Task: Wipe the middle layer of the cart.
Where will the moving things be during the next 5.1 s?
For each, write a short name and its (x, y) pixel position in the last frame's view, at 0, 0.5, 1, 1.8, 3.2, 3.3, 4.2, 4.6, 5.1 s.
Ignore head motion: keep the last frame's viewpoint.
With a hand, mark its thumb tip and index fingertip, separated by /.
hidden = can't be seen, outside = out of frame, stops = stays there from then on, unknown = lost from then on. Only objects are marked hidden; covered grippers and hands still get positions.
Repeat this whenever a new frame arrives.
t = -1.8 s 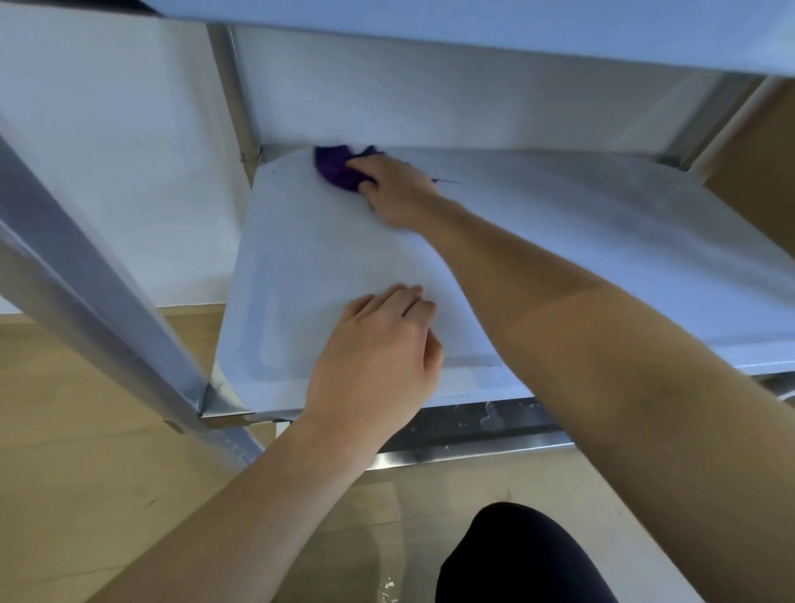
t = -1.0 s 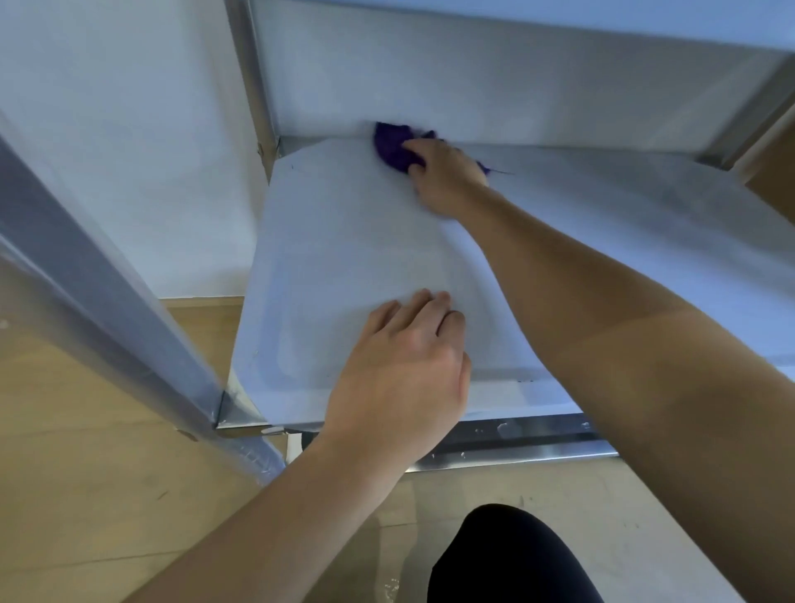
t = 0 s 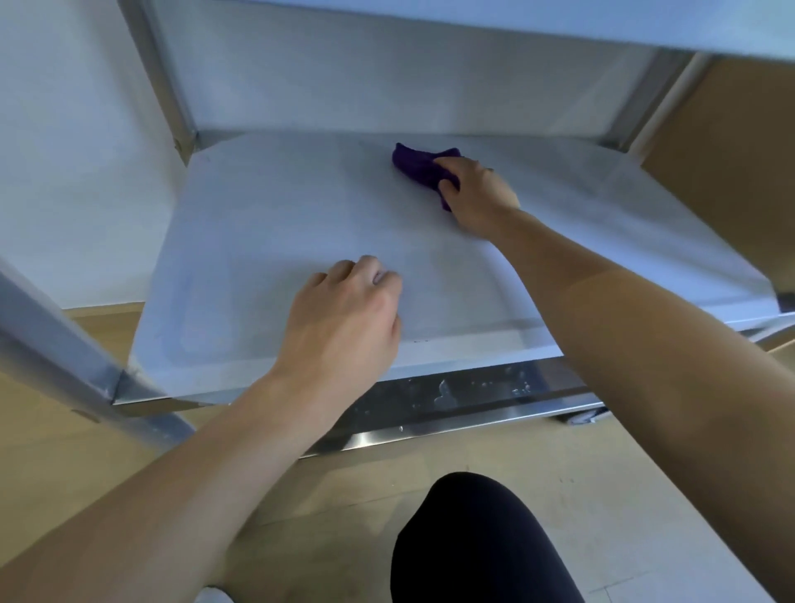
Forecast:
purple cleaning cloth: (425, 168) (595, 192) (622, 164) (638, 171) (592, 152) (584, 146) (691, 215) (610, 230) (591, 225)
left hand: (367, 310)/(372, 302) (552, 273)/(549, 266) (567, 273)/(561, 271) (577, 274)/(580, 270) (571, 272)/(577, 264) (571, 272)/(575, 263) (578, 268)/(578, 261) (577, 270)/(574, 265) (553, 275)/(553, 264)
right hand: (447, 178)/(437, 159) (613, 204)/(607, 184) (642, 177)/(635, 161) (660, 182)/(652, 168) (609, 160)/(602, 146) (600, 152)/(597, 136) (714, 233)/(703, 211) (626, 250)/(616, 222) (614, 242)/(599, 218)

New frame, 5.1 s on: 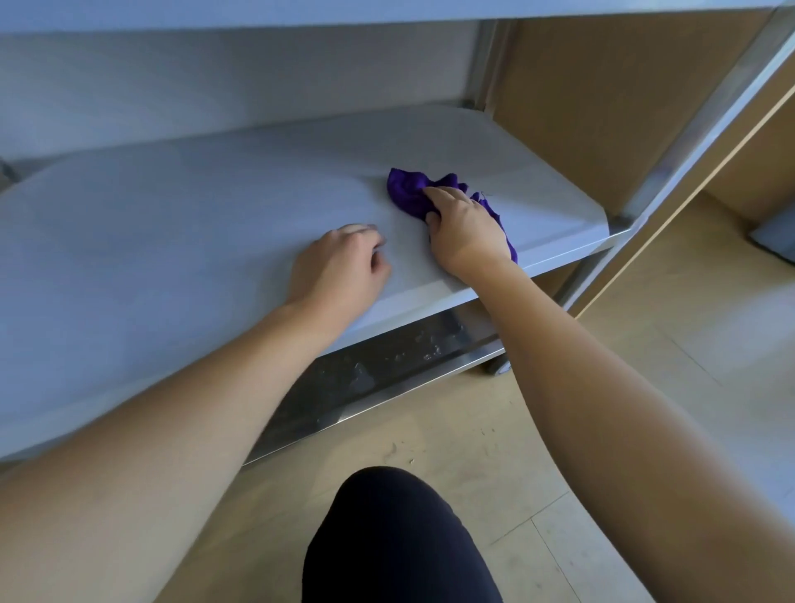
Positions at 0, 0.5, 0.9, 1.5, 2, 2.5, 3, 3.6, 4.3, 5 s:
purple cleaning cloth: (416, 194) (360, 202) (396, 184) (295, 178) (384, 143) (232, 158) (358, 117) (229, 174) (265, 207) (134, 251)
left hand: (374, 253)/(380, 241) (302, 279)/(313, 260) (301, 281)/(315, 262) (287, 278)/(292, 272) (277, 275)/(279, 274) (279, 282)/(279, 286) (280, 275)/(288, 283) (281, 274)/(279, 278) (168, 314)/(184, 295) (104, 345)/(122, 325)
right hand: (437, 207)/(425, 186) (382, 223)/(367, 194) (416, 200)/(407, 177) (316, 194)/(306, 181) (406, 156)/(398, 142) (259, 169)/(254, 162) (377, 128)/(375, 121) (257, 185)/(239, 163) (292, 220)/(275, 191) (169, 264)/(156, 247)

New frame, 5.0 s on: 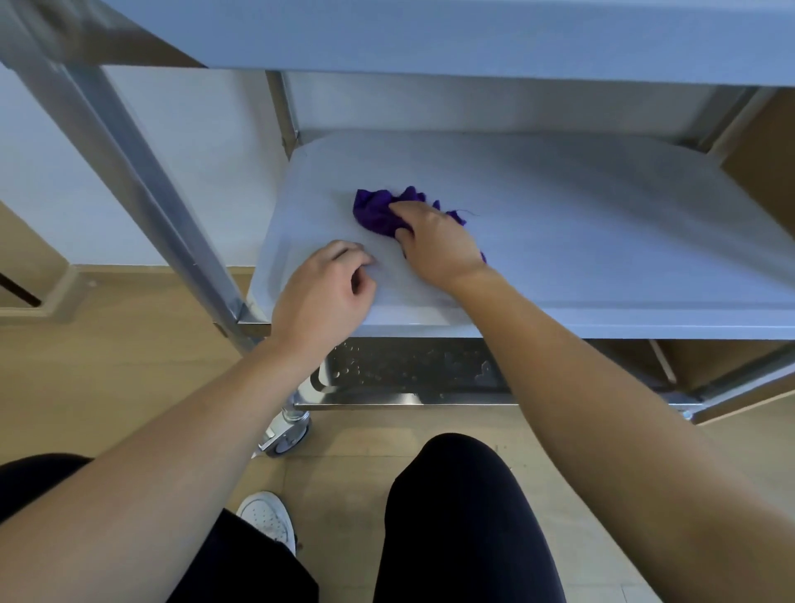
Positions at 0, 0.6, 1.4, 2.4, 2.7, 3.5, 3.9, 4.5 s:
purple cleaning cloth: (383, 211) (420, 147) (401, 221) (444, 256) (428, 245) (422, 254) (408, 254) (393, 262)
left hand: (358, 272)/(367, 262) (350, 266)/(352, 265) (345, 264)/(346, 259) (412, 225)/(418, 204) (385, 210)/(384, 215) (392, 247)/(399, 210) (385, 255)/(381, 228) (362, 277)/(369, 224)
right hand: (403, 227)/(395, 212) (440, 161)/(433, 151) (418, 242)/(411, 214) (438, 231)/(457, 244) (459, 216)/(468, 230) (430, 228)/(457, 204) (408, 256)/(446, 252) (394, 296)/(418, 233)

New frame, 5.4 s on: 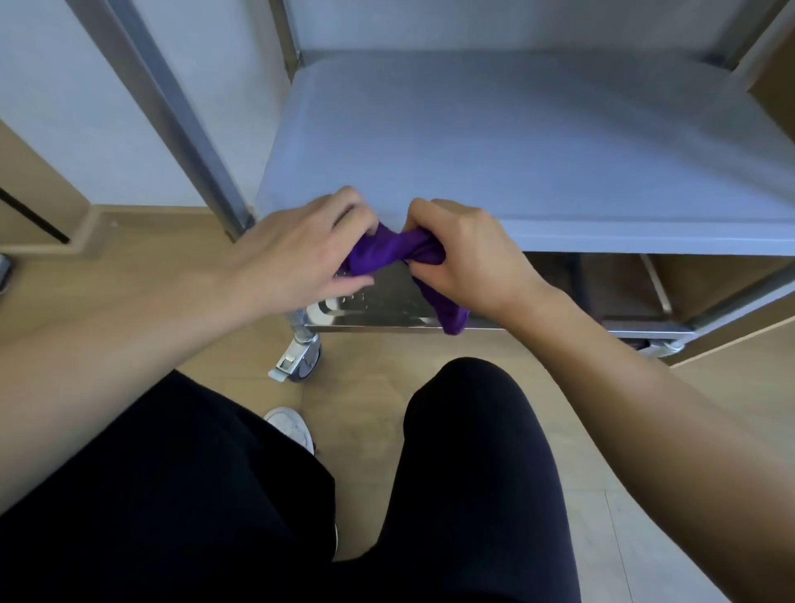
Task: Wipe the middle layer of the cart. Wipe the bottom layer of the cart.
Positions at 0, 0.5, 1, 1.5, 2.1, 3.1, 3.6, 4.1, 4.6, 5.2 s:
purple cleaning cloth: (400, 251) (385, 286) (356, 297) (373, 253) (316, 272) (393, 276) (402, 270) (425, 254) (329, 270) (346, 249)
left hand: (368, 280)/(362, 232) (337, 332)/(342, 313) (323, 331)/(322, 330) (307, 324)/(329, 321) (318, 332)/(328, 320) (361, 308)/(363, 302) (354, 306)/(357, 290) (352, 307)/(354, 293) (346, 307)/(349, 304) (345, 309)/(351, 305)
right hand: (419, 255)/(419, 241) (400, 286)/(400, 274) (355, 304)/(368, 284) (372, 255)/(376, 232) (329, 282)/(316, 262) (404, 286)/(396, 263) (407, 272)/(410, 248) (430, 255)/(434, 233) (343, 273)/(320, 260) (358, 253)/(344, 234)

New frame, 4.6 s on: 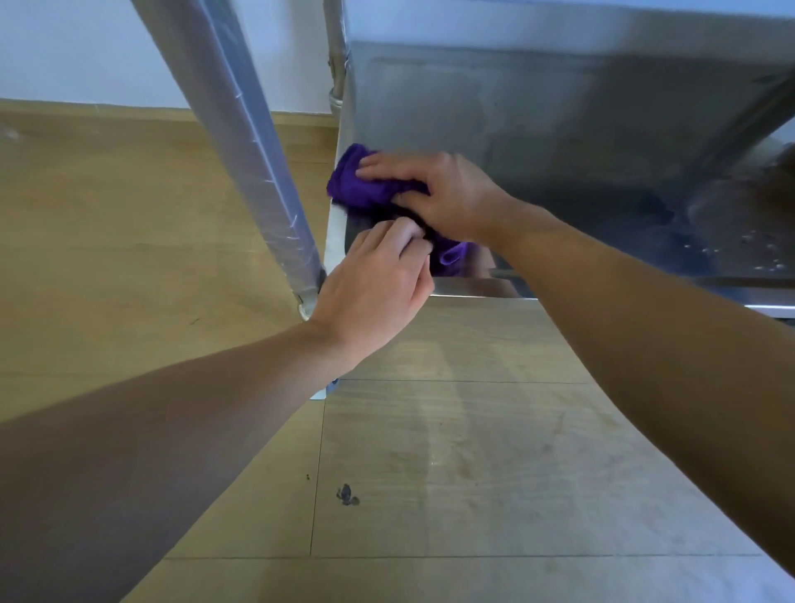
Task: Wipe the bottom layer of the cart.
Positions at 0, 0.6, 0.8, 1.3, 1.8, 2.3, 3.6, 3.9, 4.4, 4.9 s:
purple cleaning cloth: (379, 189) (406, 154) (484, 160) (457, 230) (684, 245) (672, 257) outside (724, 186) outside (654, 168)
left hand: (416, 255)/(416, 253) (417, 260)/(420, 254) (422, 263)/(424, 251) (419, 266)/(423, 247) (542, 302)/(540, 290) (566, 285)/(577, 282) (653, 274)/(656, 275) (658, 278)/(665, 271) (661, 282)/(666, 278) (665, 286)/(663, 277)
right hand: (403, 196)/(362, 171) (427, 163)/(402, 128) (504, 171)/(484, 131) (475, 255)/(454, 210) (710, 252)/(699, 210) (696, 280)/(680, 232) outside (733, 201)/(739, 157) outside (681, 186)/(664, 149)

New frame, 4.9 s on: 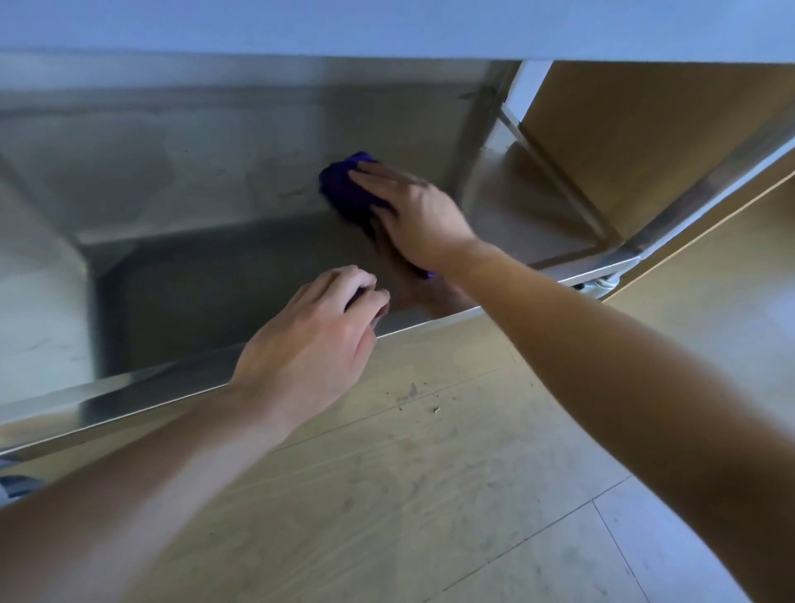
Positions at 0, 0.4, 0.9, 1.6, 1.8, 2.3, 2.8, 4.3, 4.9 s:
purple cleaning cloth: (354, 189) (503, 168) (506, 176) (366, 183) (504, 167) (282, 178) (228, 195) (140, 279) (522, 249)
left hand: (365, 313)/(373, 300) (372, 313)/(381, 300) (372, 314)/(383, 300) (379, 311)/(383, 297) (379, 310)/(383, 296) (343, 316)/(362, 313) (50, 347)/(83, 337) (53, 353)/(72, 334) (317, 336)/(313, 325)
right hand: (382, 203)/(358, 170) (509, 168)/(505, 140) (520, 182)/(511, 149) (391, 196)/(367, 160) (511, 168)/(506, 139) (301, 196)/(279, 154) (238, 219)/(226, 176) (176, 304)/(145, 255) (536, 258)/(528, 218)

